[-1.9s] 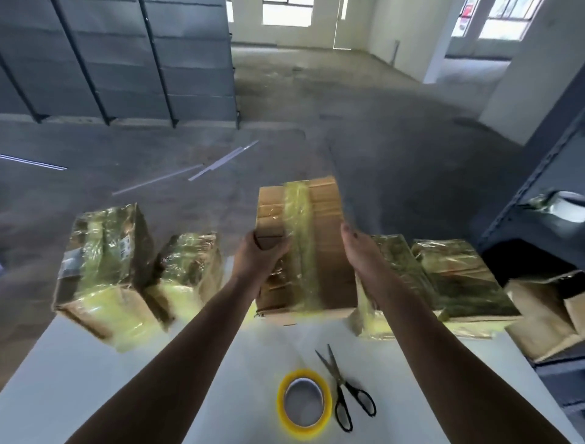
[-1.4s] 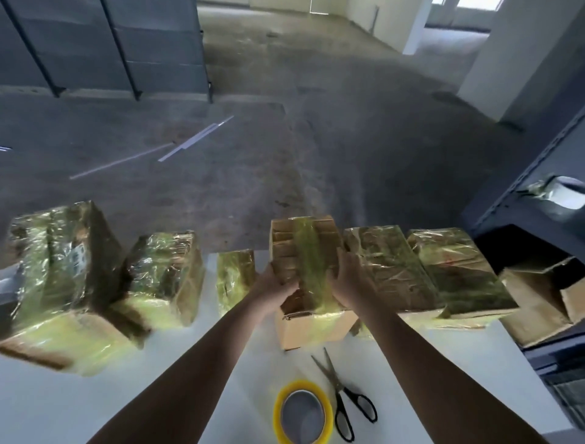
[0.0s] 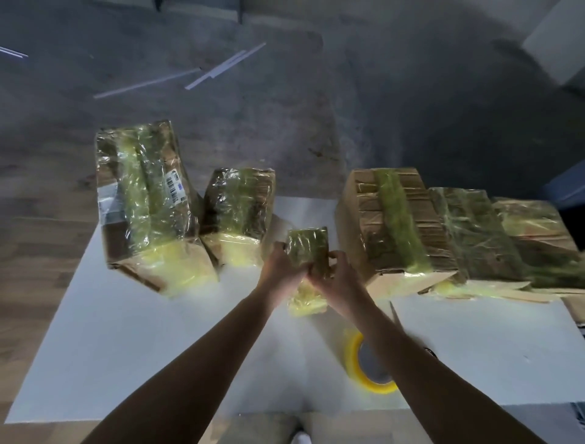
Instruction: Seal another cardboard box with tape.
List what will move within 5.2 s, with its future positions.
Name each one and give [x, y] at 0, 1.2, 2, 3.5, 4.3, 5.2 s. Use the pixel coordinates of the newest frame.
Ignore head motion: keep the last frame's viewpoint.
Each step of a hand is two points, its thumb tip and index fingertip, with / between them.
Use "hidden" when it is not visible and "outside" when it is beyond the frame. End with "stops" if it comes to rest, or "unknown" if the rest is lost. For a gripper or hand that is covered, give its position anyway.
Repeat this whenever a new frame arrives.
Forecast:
small tape-covered cardboard box: [307, 267] [312, 341] [259, 340] [273, 330] stops
yellow tape roll: [370, 362] [370, 362] [370, 362] [370, 362] [366, 355] [358, 315]
left hand: [315, 267]/[293, 243] [288, 310]/[285, 293] [260, 318]/[270, 297] [260, 339]/[267, 316] [350, 351]/[357, 344] [355, 334]/[348, 331]
right hand: [302, 271]/[323, 254] [286, 328]/[320, 269] [267, 314]/[304, 258] [284, 315]/[277, 296] [388, 338]/[384, 339] [382, 329]/[393, 307]

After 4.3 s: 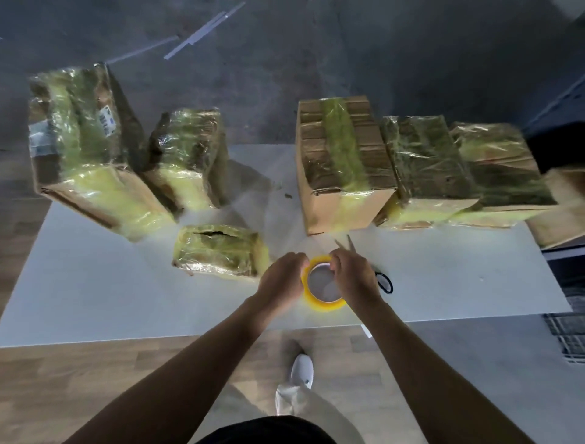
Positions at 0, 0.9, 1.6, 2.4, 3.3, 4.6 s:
yellow tape roll: [324, 283] [310, 244] [248, 220] [222, 217] [234, 212] [228, 230]
left hand: [295, 272]/[304, 267] [289, 248]/[290, 252] [206, 219]/[208, 222] [168, 212]/[175, 215] [166, 211]/[162, 221] [177, 232]/[169, 245]
right hand: [335, 260]/[332, 262] [324, 249]/[336, 228] [253, 229]/[255, 197] [208, 227]/[210, 189] [234, 222]/[215, 185] [200, 219]/[186, 197]

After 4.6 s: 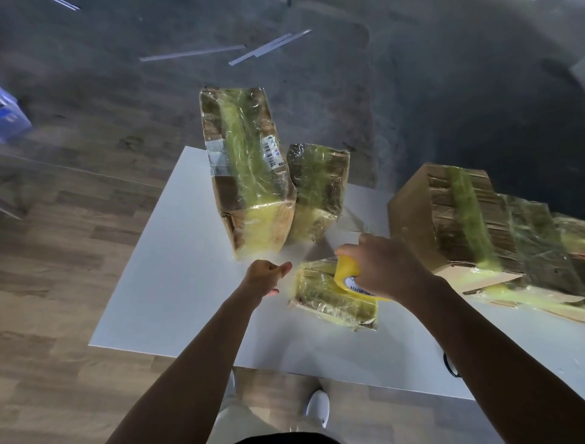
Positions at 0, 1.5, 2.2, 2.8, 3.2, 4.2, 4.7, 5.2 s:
small tape-covered cardboard box: [331, 296] [345, 306] [343, 301] [348, 303] [333, 302] [362, 294] [318, 296] [324, 303]
yellow tape roll: [355, 278] [369, 269] [408, 301] [402, 305] [401, 305] [423, 278] [376, 288] [383, 293]
left hand: [289, 264]/[278, 274] [314, 256]/[310, 268] [327, 260]/[311, 269] [360, 341]/[339, 279] [368, 334]/[383, 276] [356, 312]/[356, 259] [308, 327]/[306, 261] [334, 334]/[336, 266]
right hand: [349, 268]/[332, 241] [380, 274]/[380, 233] [404, 322]/[399, 290] [404, 300]/[394, 272] [412, 301]/[394, 271] [431, 285]/[411, 248] [384, 300]/[371, 270] [394, 296]/[384, 257]

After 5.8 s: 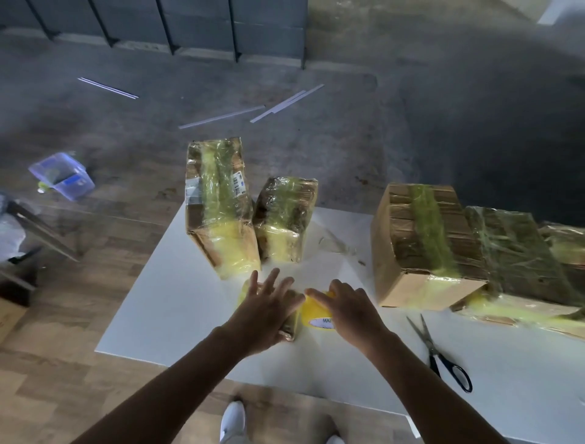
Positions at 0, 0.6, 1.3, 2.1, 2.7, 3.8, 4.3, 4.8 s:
small tape-covered cardboard box: [279, 311] [299, 308] [290, 314] [291, 310] [283, 308] [262, 303] [299, 292] [282, 295]
yellow tape roll: [317, 311] [329, 293] [293, 280] [335, 298] [350, 310] [329, 318] [333, 274] [302, 251]
left hand: [279, 346]/[297, 299] [298, 330]/[301, 285] [267, 346]/[265, 280] [291, 325]/[296, 263] [276, 334]/[282, 270] [307, 323]/[320, 290] [315, 313]/[304, 265] [290, 291]/[268, 243]
right hand: [316, 330]/[312, 297] [323, 309]/[319, 261] [306, 286]/[294, 246] [347, 304]/[324, 274] [356, 331]/[341, 298] [342, 348]/[326, 310] [336, 286]/[324, 245] [304, 258]/[319, 229]

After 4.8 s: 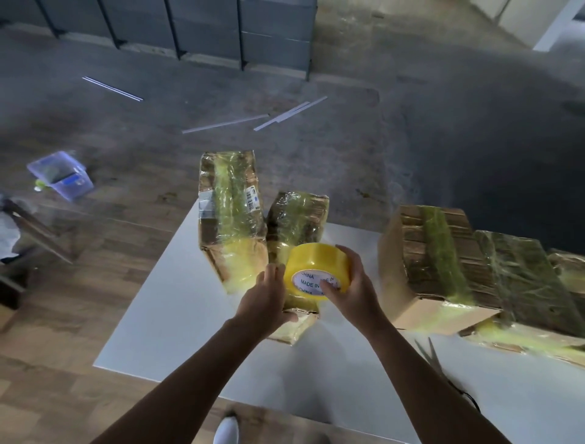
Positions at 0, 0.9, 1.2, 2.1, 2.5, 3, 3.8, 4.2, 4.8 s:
small tape-covered cardboard box: [294, 316] [297, 318] [309, 320] [325, 323] [312, 323] [294, 317] [302, 322] [304, 318] [287, 336]
yellow tape roll: [317, 271] [348, 300] [353, 304] [346, 293] [327, 286] [349, 308] [355, 320] [360, 323] [366, 353]
left hand: [302, 312]/[281, 261] [299, 328]/[285, 283] [310, 328]/[296, 288] [315, 332]/[312, 288] [287, 348]/[291, 289] [252, 345]/[258, 298] [297, 328]/[318, 290] [299, 324]/[324, 289] [305, 325]/[306, 309]
right hand: [319, 279]/[334, 249] [371, 302]/[361, 278] [370, 304]/[364, 277] [358, 301]/[356, 265] [346, 287]/[335, 250] [358, 323]/[350, 288] [354, 344]/[353, 305] [364, 350]/[357, 310] [367, 329]/[348, 321]

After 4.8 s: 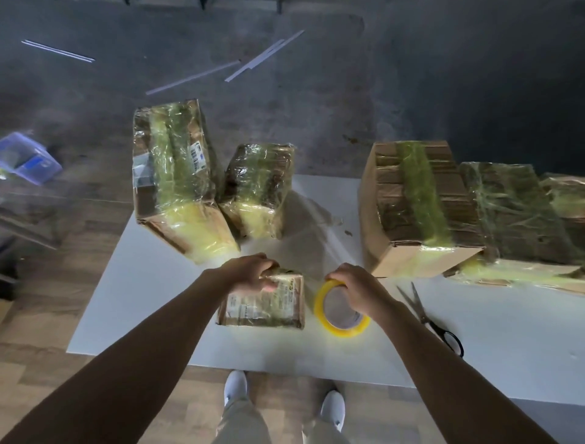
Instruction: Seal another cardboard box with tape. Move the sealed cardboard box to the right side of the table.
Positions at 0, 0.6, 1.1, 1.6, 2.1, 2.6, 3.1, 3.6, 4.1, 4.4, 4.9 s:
yellow tape roll: [341, 308] [342, 322] [341, 315] [341, 315] [341, 315] [341, 315] [343, 317] [345, 321] stops
black-handled scissors: [429, 321] [429, 321] [429, 321] [467, 337] [456, 338] [411, 329] [369, 330] [343, 332] [327, 325] [322, 321] [310, 319]
left hand: [277, 287]/[279, 270] [275, 287]/[277, 269] [329, 268]/[335, 256] [417, 301]/[401, 310] [393, 315]/[391, 316] [376, 309]/[379, 321] [327, 333]/[338, 321] [315, 340]/[330, 343] [315, 340]/[334, 340] [317, 335]/[334, 340] [320, 332]/[335, 339]
right hand: [345, 282]/[325, 276] [336, 301]/[317, 291] [359, 290]/[352, 271] [432, 326]/[433, 316] [445, 336]/[442, 323] [388, 315]/[384, 306] [360, 313]/[380, 314] [359, 313]/[375, 306] [343, 309]/[355, 299] [341, 302]/[352, 289] [330, 303]/[339, 293]

